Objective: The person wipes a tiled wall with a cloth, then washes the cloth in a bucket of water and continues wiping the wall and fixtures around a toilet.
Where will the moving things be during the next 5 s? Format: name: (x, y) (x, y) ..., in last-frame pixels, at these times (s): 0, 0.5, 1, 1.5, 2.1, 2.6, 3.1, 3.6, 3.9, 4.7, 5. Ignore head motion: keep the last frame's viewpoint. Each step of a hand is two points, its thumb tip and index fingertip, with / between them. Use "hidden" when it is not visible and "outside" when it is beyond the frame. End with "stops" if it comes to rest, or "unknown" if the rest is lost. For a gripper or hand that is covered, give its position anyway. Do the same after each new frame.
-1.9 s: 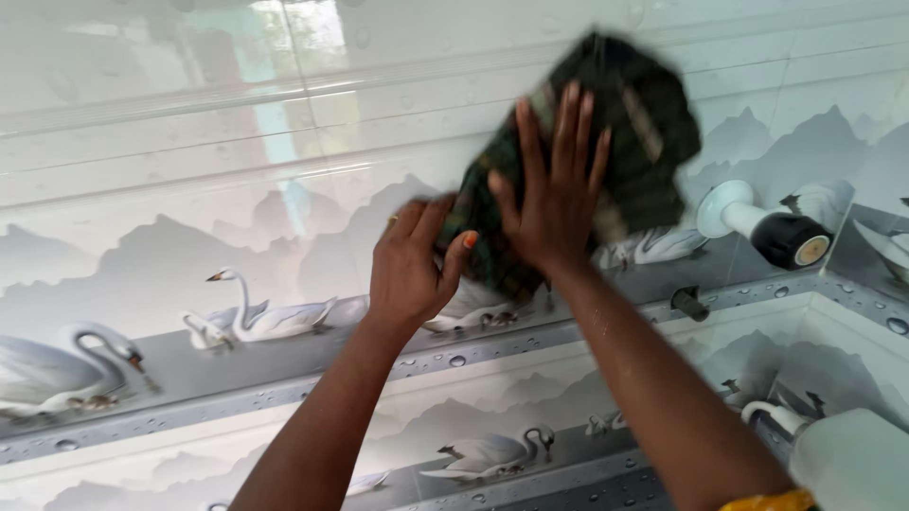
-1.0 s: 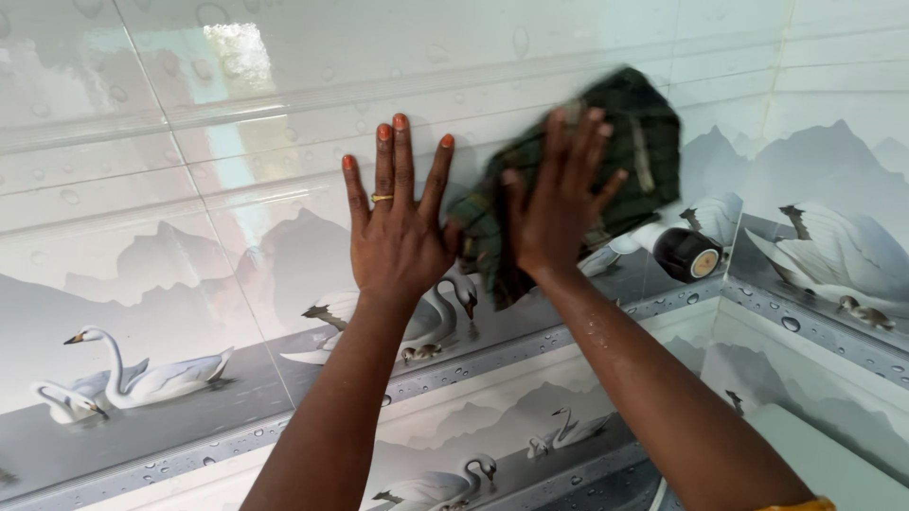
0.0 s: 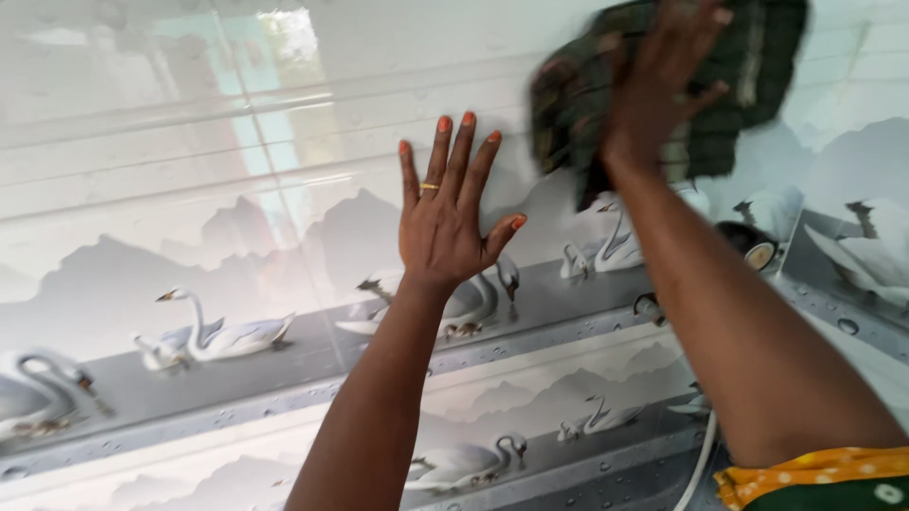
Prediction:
dark green plaid cloth: (668, 92) (575, 311) (591, 254) (572, 207) (612, 242) (413, 200) (458, 448) (412, 422) (402, 423) (433, 400) (422, 273)
left hand: (527, 212)/(492, 136) (356, 264)/(319, 229) (366, 275)/(334, 238) (363, 278)/(332, 237) (368, 284)/(339, 241) (333, 298)/(308, 257) (321, 344)/(301, 309) (323, 350)/(307, 313) (356, 386)/(338, 338) (351, 379)/(349, 338) (358, 379)/(340, 333)
right hand: (603, 44)/outside (518, 332)/(536, 284) (521, 253)/(563, 200) (493, 212)/(530, 152) (551, 235)/(597, 176) (318, 224)/(302, 152) (411, 492)/(405, 470) (372, 391)/(368, 342) (366, 377)/(376, 346) (364, 429)/(376, 393) (349, 291)/(357, 259)

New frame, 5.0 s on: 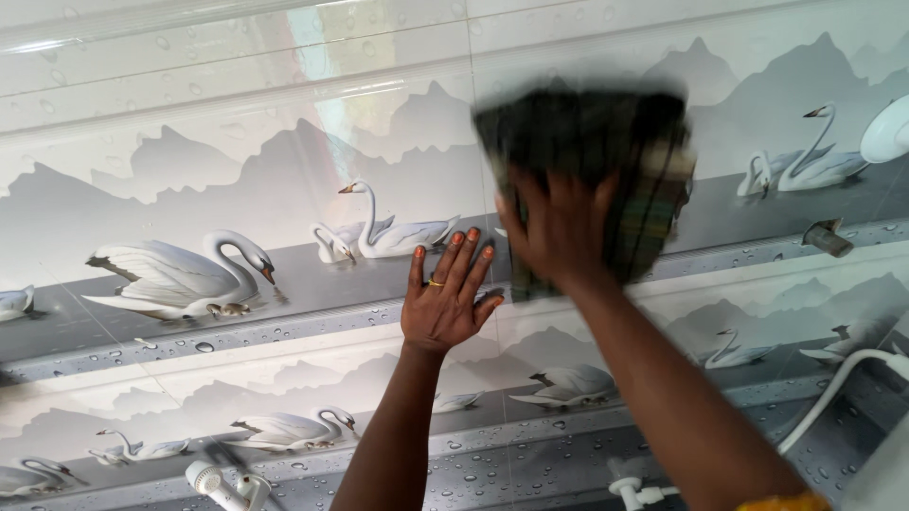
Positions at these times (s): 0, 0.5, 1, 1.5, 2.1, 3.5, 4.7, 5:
dark green plaid cloth: (589, 185) (568, 292) (622, 278) (834, 181) (831, 314) outside outside outside
left hand: (502, 294)/(487, 246) (475, 277)/(447, 232) (489, 282)/(465, 237) (479, 279)/(444, 235) (804, 229)/(817, 165) (799, 220)/(820, 162) (795, 232)/(814, 174) (787, 232)/(808, 175)
right hand: (503, 201)/(512, 166) (504, 314)/(514, 296) (570, 293)/(584, 278) (711, 191)/(759, 134) (793, 305)/(828, 273) outside outside outside

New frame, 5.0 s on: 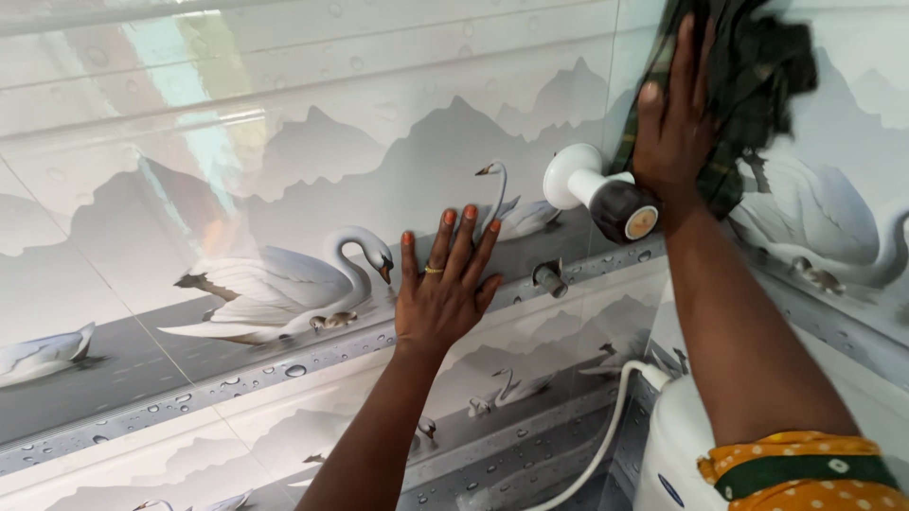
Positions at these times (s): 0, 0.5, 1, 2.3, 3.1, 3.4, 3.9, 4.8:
dark green plaid cloth: (717, 99) (651, 278) (486, 394) (659, 299) (622, 354) (616, 374) (621, 315) (584, 328)
left hand: (497, 277)/(495, 224) (501, 275)/(499, 224) (502, 279)/(499, 230) (506, 286)/(504, 237) (504, 289)/(502, 239) (509, 288)/(507, 240) (470, 412)/(484, 381) (472, 427)/(484, 400)
right hand: (658, 95)/(688, 45) (623, 262)/(660, 232) (435, 417)/(442, 400) (640, 279)/(674, 252) (594, 343)/(621, 320) (602, 360)/(634, 348) (576, 312)/(592, 287) (556, 364)/(562, 366)

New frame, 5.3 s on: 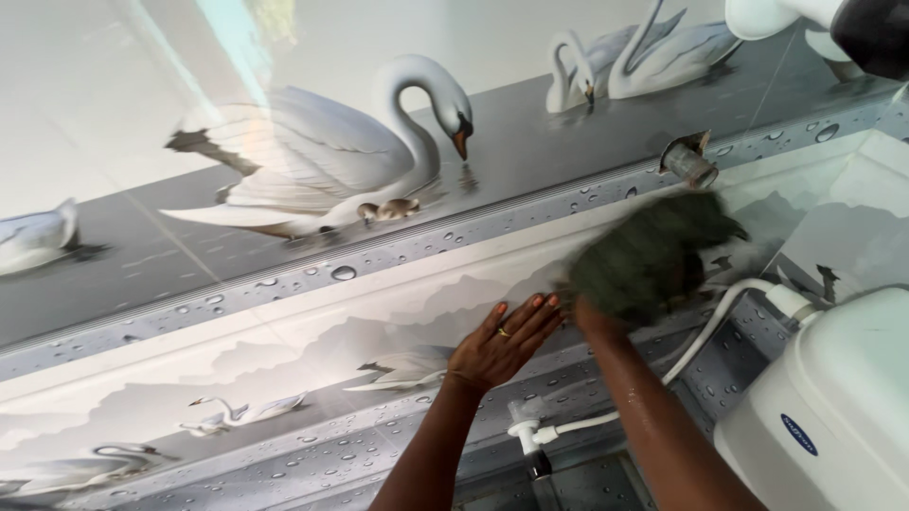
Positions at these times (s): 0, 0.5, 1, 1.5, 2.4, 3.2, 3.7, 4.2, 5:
dark green plaid cloth: (650, 258) (553, 361) (435, 283) (453, 407) (502, 393) (632, 381) (659, 373) (727, 312) (696, 302)
left hand: (537, 340)/(553, 310) (425, 425)/(452, 396) (369, 443)/(383, 422) outside/(344, 493) (408, 471)/(420, 449) (477, 440)/(494, 412) (520, 458)/(535, 416) (519, 466)/(519, 435) (522, 464)/(521, 440)
right hand: (598, 262)/(607, 246) (505, 332)/(522, 291) (393, 321)/(403, 277) (430, 417)/(425, 402) (483, 408)/(469, 379) (631, 352)/(625, 349) (631, 361)/(650, 367) (671, 328)/(697, 320) (627, 339)/(646, 338)

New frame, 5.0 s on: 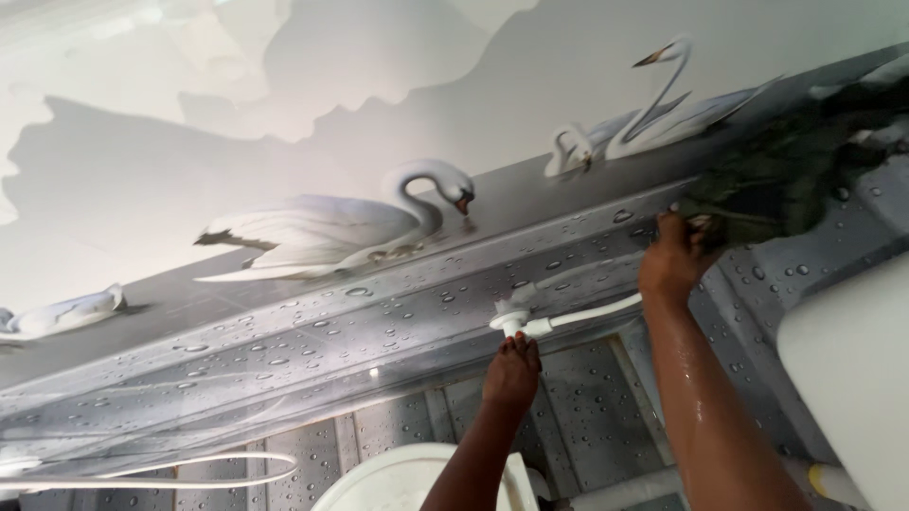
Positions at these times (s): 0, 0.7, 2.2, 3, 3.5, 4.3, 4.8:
dark green plaid cloth: (774, 173) (559, 231) (481, 349) (498, 352) (500, 359) (499, 366) (489, 361)
left hand: (529, 364)/(529, 340) (452, 399)/(453, 369) (396, 404)/(385, 390) (458, 375)/(437, 365) (454, 393)/(439, 376) (444, 374)/(415, 369) (441, 375)/(413, 365)
right hand: (670, 225)/(694, 223) (473, 267)/(492, 260) (459, 357)/(459, 337) (475, 365)/(462, 362) (495, 359)/(471, 371) (490, 381)/(476, 378) (482, 366)/(468, 364)

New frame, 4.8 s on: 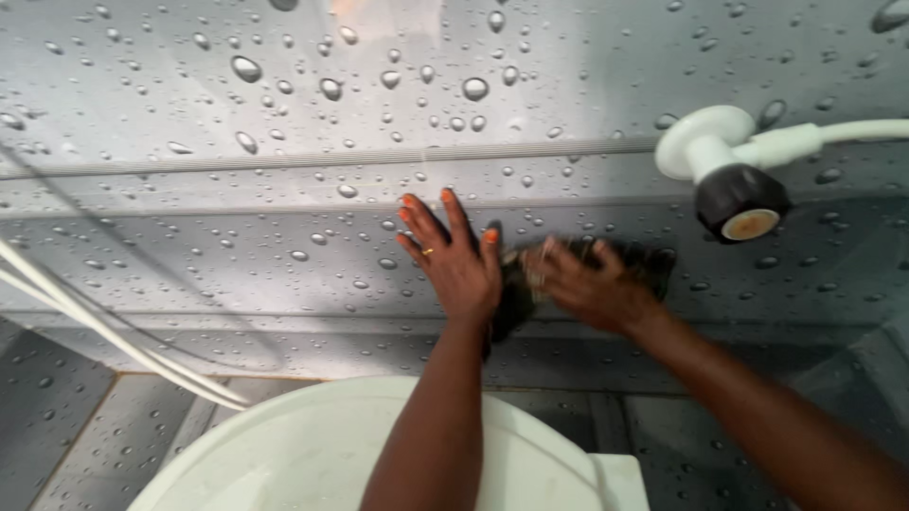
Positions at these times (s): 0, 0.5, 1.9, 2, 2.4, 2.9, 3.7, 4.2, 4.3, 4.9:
dark green plaid cloth: (575, 281) (618, 345) (721, 276) (718, 244) outside (811, 331) (526, 362) (779, 383) (740, 382) (536, 354)
left hand: (494, 228)/(445, 194) (564, 249)/(532, 187) (593, 270)/(598, 188) (581, 243)/(605, 185) (599, 278)/(617, 232) (595, 286)/(628, 223) (597, 293)/(653, 231) (596, 300)/(644, 236) (597, 298)/(645, 235) (608, 294)/(653, 232)
right hand: (556, 293)/(535, 272) (611, 351)/(577, 349) (711, 298)/(679, 286) (711, 260)/(678, 256) outside (804, 350)/(772, 324) (521, 360)/(500, 350) (783, 394)/(739, 383) (757, 393)/(716, 389) (515, 373)/(490, 361)

